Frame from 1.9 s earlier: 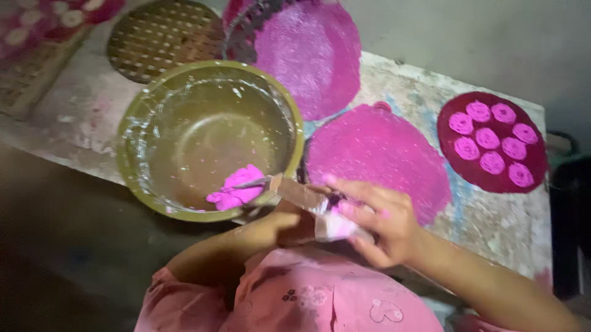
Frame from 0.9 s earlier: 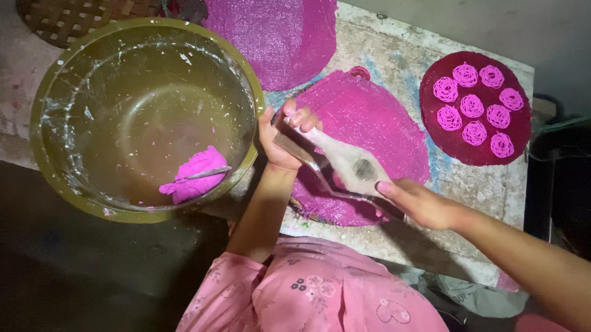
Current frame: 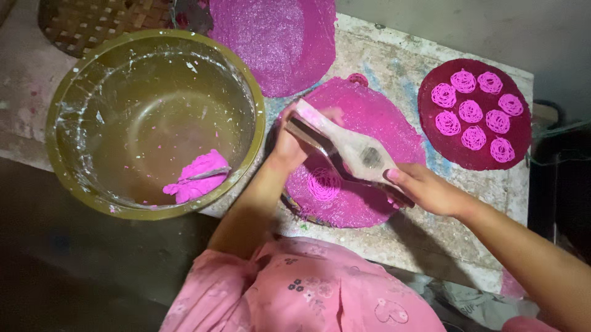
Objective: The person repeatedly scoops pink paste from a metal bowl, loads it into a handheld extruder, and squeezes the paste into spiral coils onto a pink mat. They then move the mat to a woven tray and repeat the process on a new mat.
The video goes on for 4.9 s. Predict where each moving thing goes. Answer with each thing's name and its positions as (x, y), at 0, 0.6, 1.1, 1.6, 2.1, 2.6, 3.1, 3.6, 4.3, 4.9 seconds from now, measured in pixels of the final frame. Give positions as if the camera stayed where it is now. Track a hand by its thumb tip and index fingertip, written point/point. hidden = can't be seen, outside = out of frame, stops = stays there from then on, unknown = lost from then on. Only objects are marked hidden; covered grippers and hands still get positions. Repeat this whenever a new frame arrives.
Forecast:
wooden hand press extruder: (356, 157) (363, 148) (345, 142) (330, 127) (334, 115) (336, 103) (370, 102) (331, 96) (325, 91) (333, 76)
olive green bowl: (155, 124) (155, 124) (155, 124) (155, 124) (155, 124) (155, 124) (136, 126) (133, 131) stops
left hand: (303, 112)/(329, 121) (312, 165)/(309, 144) (258, 89)/(292, 88) (256, 88)/(275, 92) (258, 74)/(278, 77) (289, 103)/(299, 97) (273, 134)/(268, 113) (252, 49)/(283, 60) (254, 43)/(279, 57) (302, 65)/(329, 80)
right hand: (389, 170)/(388, 194) (394, 168)/(389, 182) (379, 152)/(370, 179) (359, 137)/(365, 154) (363, 125)/(369, 141) (364, 118)/(369, 140) (401, 119)/(388, 150) (361, 103)/(366, 131) (352, 94)/(363, 120) (361, 84)/(369, 105)

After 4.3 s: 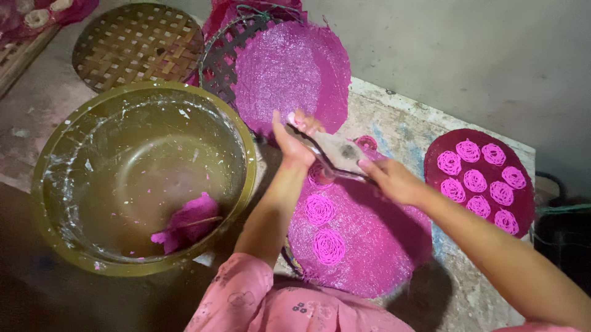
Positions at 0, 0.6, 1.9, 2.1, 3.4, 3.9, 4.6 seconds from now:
wooden hand press extruder: (336, 155) (345, 140) (367, 138) (368, 144) (345, 174) outside (137, 166)
left hand: (273, 105)/(295, 120) (316, 126)/(340, 141) (314, 83)/(328, 101) (315, 91)/(328, 106) (352, 199)/(362, 175) (208, 326)/(231, 304) (144, 202)/(154, 199)
right hand: (362, 160)/(371, 184) (371, 152)/(377, 171) (389, 146)/(392, 155) (390, 151)/(395, 165) (384, 217)/(395, 200) outside (148, 178)/(126, 144)

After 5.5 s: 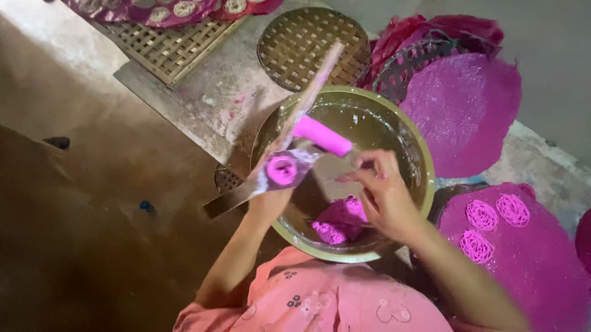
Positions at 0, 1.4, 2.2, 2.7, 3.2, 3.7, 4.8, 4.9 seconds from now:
wooden hand press extruder: (288, 152) (321, 183) (303, 161) (312, 163) (297, 139) (298, 124) (448, 274) (469, 304)
metal knife: (349, 177) (362, 193) (343, 181) (345, 180) (352, 158) (352, 151) (329, 209) (327, 214)
left hand: (303, 168)/(290, 143) (326, 206)/(317, 161) (315, 181)/(315, 159) (320, 181)/(322, 151) (310, 158)/(309, 134) (307, 140)/(299, 123) (428, 281)/(431, 260) (456, 306)/(458, 284)
right hand: (362, 195)/(342, 181) (388, 203)/(381, 191) (394, 204)/(380, 189) (396, 199)/(374, 182) (389, 184)/(372, 159) (379, 184)/(369, 160) (546, 328)/(523, 299) outside/(524, 331)

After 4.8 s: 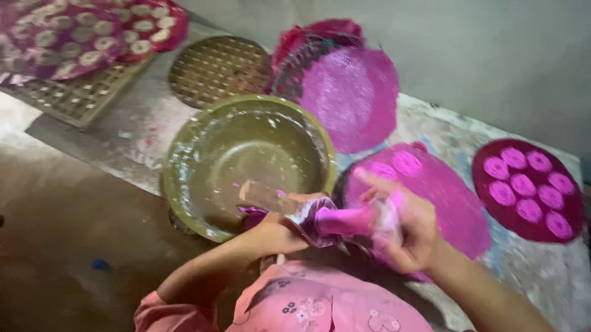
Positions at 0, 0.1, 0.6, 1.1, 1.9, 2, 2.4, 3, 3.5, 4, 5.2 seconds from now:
wooden hand press extruder: (328, 219) (350, 239) (460, 235) (468, 236) (476, 227) (475, 228) (478, 225) (444, 199) (434, 192) (446, 189) (450, 174)
left hand: (329, 235)/(328, 217) (351, 249)/(351, 230) (429, 249)/(451, 212) (415, 172)/(426, 179) (426, 166)/(439, 174) (427, 171)/(445, 184) (422, 225)/(422, 220) (387, 140)/(407, 152) (384, 136)/(398, 149) (408, 149)/(425, 161) (400, 120)/(416, 134)
right hand: (380, 230)/(368, 215) (387, 261)/(378, 242) (513, 280)/(458, 273) (504, 265)/(485, 293) (512, 254)/(500, 283) (514, 254)/(497, 281) (509, 252)/(495, 274) (473, 218)/(468, 248) (466, 208)/(459, 231) (478, 205)/(469, 227) (475, 184)/(473, 209)

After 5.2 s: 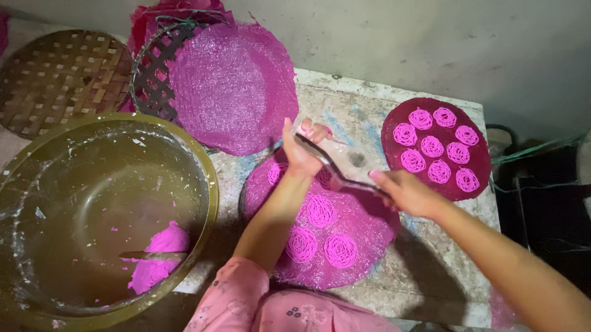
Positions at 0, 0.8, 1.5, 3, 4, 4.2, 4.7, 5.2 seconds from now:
wooden hand press extruder: (346, 164) (354, 150) (368, 190) (386, 187) outside outside (115, 222) outside
metal knife: (155, 255) (155, 255) (155, 255) (155, 255) (155, 255) (155, 255) (155, 255) (114, 217)
left hand: (284, 113)/(303, 127) (325, 122)/(342, 136) (313, 140)/(339, 143) (355, 166)/(368, 185) outside/(197, 327) outside/(114, 296) (108, 267)/(124, 254) (28, 250)/(1, 234)
right hand: (372, 171)/(377, 195) (382, 162)/(384, 182) (407, 198)/(397, 226) (413, 208)/(415, 225) outside/(232, 319) outside/(197, 322) (128, 206)/(79, 198) (163, 224)/(151, 207)

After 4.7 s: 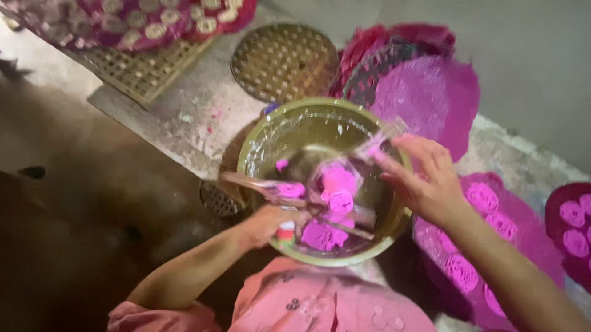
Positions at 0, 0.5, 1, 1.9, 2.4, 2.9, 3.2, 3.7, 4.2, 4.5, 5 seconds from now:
wooden hand press extruder: (314, 184) (254, 160) (252, 163) (273, 157) (318, 167) (316, 165) (292, 143) (304, 130) (322, 163) (298, 154) (290, 142)
metal knife: (344, 228) (312, 180) (310, 199) (352, 234) (339, 178) (322, 184) (340, 158) (333, 149) (337, 162) (340, 172) (339, 161)
left hand: (300, 218)/(306, 212) (267, 180)/(254, 160) (266, 180)/(254, 163) (282, 170)/(274, 151) (322, 189)/(322, 159) (316, 183)/(321, 157) (303, 162)/(295, 132) (312, 151)/(290, 108) (324, 176)/(329, 140) (308, 176)/(309, 156) (302, 162)/(294, 126)
right hand: (393, 181)/(377, 161) (344, 202)/(335, 184) (345, 201)/(337, 188) (373, 238)/(369, 235) (362, 195)/(359, 190) (351, 194)/(334, 172) (372, 185)/(363, 166) (352, 183)/(347, 165) (350, 189)/(346, 180) (390, 194)/(375, 176) (371, 190)/(361, 167)

